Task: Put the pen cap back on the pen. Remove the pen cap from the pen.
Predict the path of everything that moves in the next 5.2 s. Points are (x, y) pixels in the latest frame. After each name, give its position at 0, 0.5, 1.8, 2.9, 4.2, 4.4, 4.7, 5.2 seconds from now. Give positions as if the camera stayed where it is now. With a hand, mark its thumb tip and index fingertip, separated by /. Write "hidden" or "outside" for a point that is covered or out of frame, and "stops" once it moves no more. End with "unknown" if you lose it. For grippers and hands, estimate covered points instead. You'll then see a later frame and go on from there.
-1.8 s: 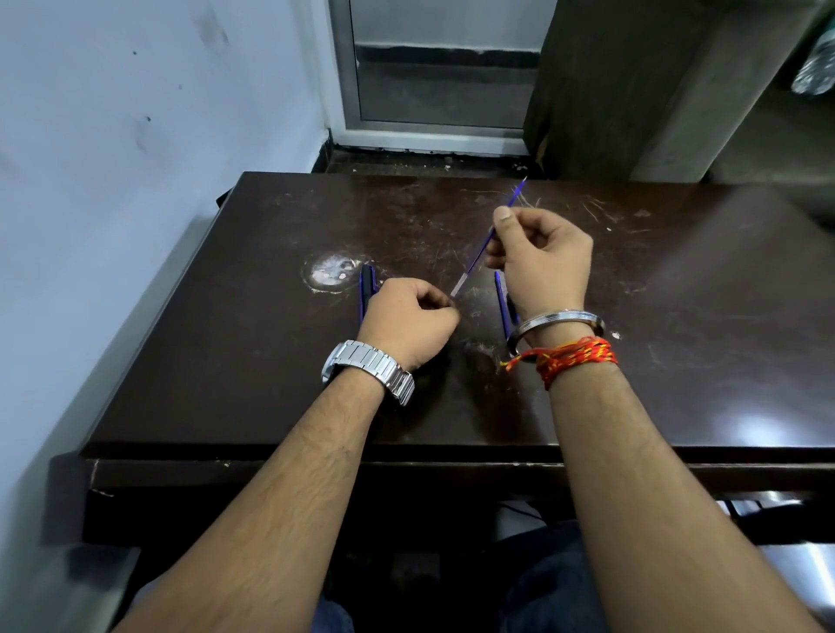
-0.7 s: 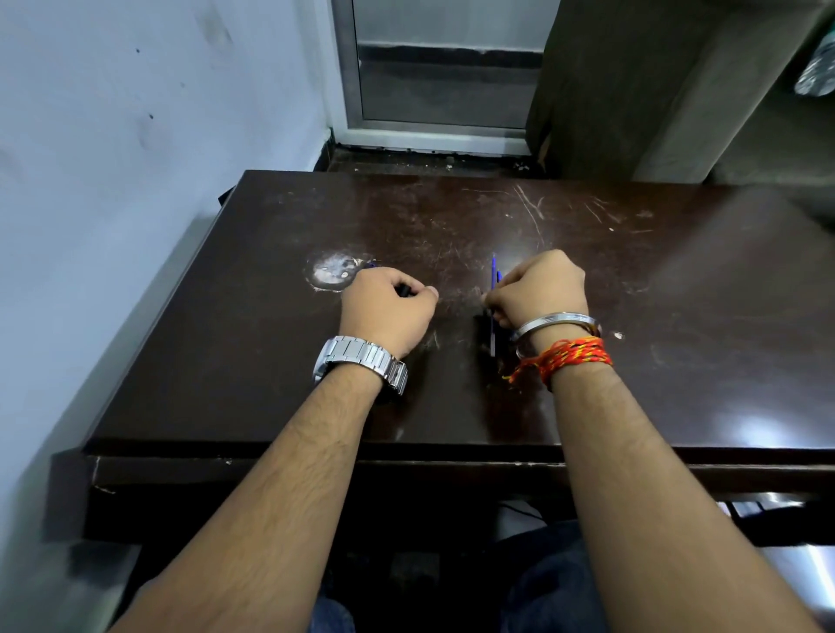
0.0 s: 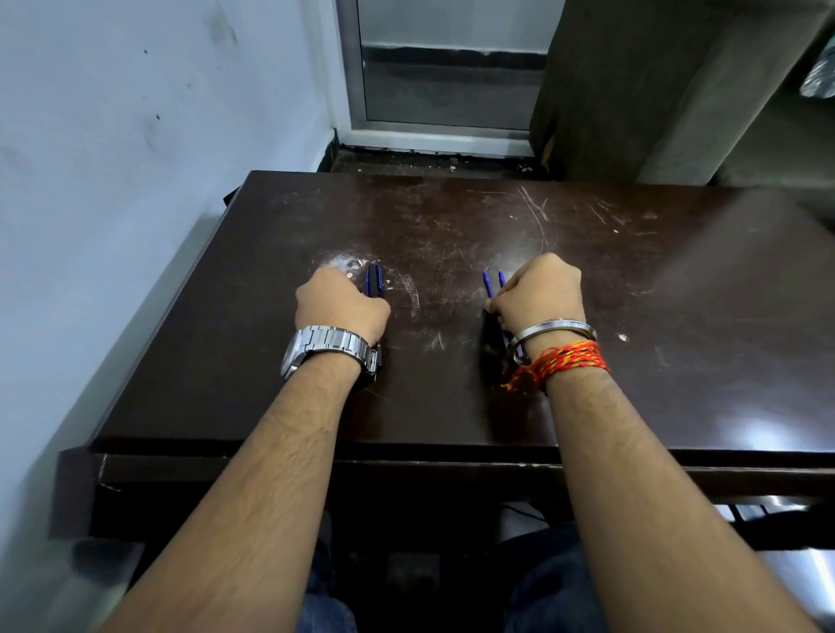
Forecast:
black pen barrel: hidden hidden (411, 286) (436, 290) (438, 299) (448, 323) (446, 323) (441, 313)
blue ink refill: hidden hidden (440, 255) (451, 261) (450, 252) (468, 264) (462, 261) (451, 267)
blue-tipped pen grip section: hidden hidden hidden hidden (503, 227) (492, 210) (482, 213) (461, 229)
left hand: (364, 304)/(354, 309) (364, 311)/(353, 311) (426, 283)/(419, 310) (444, 294)/(463, 288) (450, 291)/(467, 282) (470, 304)/(483, 296) (464, 304)/(482, 297) (465, 294)/(478, 285)
right hand: (491, 293)/(508, 288) (503, 294)/(510, 289) (420, 262)/(425, 285) (451, 203)/(454, 256) (503, 238)/(503, 231) (492, 214)/(494, 204) (483, 218)/(481, 206) (465, 235)/(460, 226)

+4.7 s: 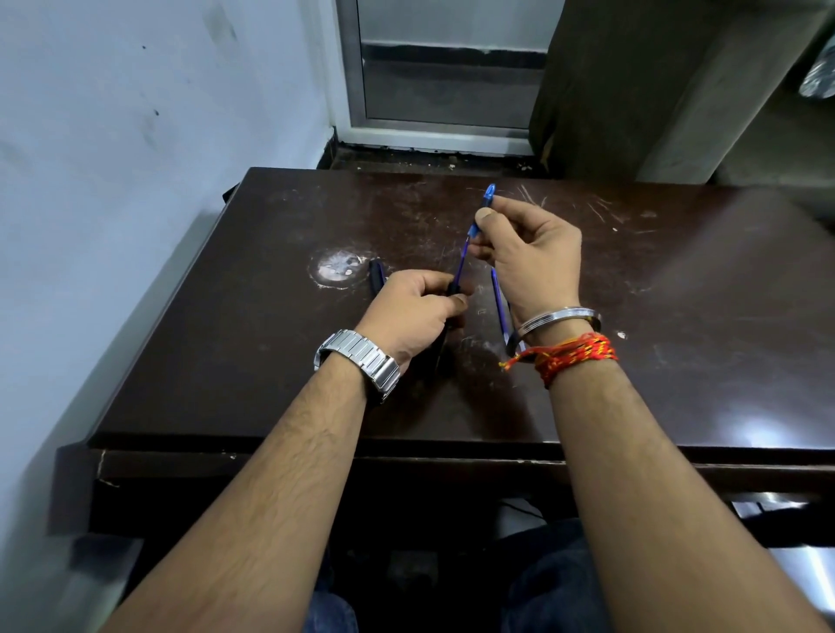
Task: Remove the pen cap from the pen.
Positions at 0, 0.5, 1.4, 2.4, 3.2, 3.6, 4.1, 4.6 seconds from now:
black pen barrel: (445, 320) (440, 310) (437, 313) (434, 311) (435, 314) (436, 314) (435, 315) (433, 307)
blue-tipped pen grip section: (481, 210) (461, 226) (446, 234) (440, 237) (439, 239) stops
left hand: (463, 301)/(481, 294) (464, 291)/(478, 282) (458, 281)/(449, 268) (457, 277)/(434, 263) (447, 280)/(451, 282) (455, 290)/(439, 285) (458, 281)/(448, 274) (450, 283)/(437, 274)
right hand: (483, 215)/(481, 203) (465, 232)/(460, 223) (441, 248)/(448, 234) (434, 250)/(437, 240) (433, 251)/(435, 241) (435, 252)/(437, 242) (432, 251)/(441, 241) (493, 233)/(505, 238)

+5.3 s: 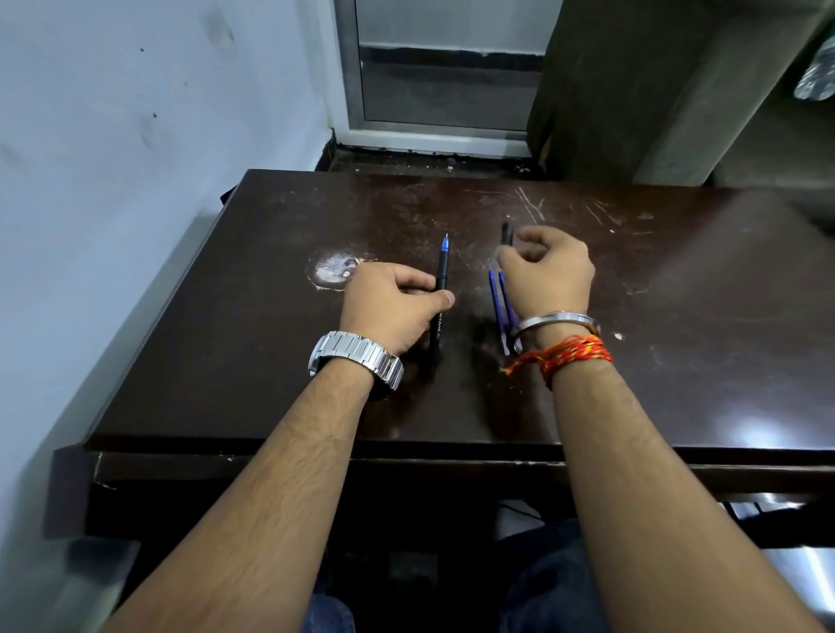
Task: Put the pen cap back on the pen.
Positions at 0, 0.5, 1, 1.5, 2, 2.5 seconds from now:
black pen barrel: (437, 313) (441, 319) (437, 322) (435, 322) (383, 317) (365, 329)
black and blue pen cap: (506, 235) (477, 223) (454, 244) (445, 254) (387, 247) (358, 278)
left hand: (455, 296)/(442, 289) (454, 299)/(451, 291) (453, 294)/(451, 285) (447, 295)/(451, 293) (395, 271)/(387, 273) (372, 294)/(355, 307)
right hand: (507, 250)/(508, 235) (466, 224)/(477, 225) (442, 247)/(464, 218) (433, 258)/(441, 223) (426, 237)/(460, 217) (427, 253)/(443, 258)

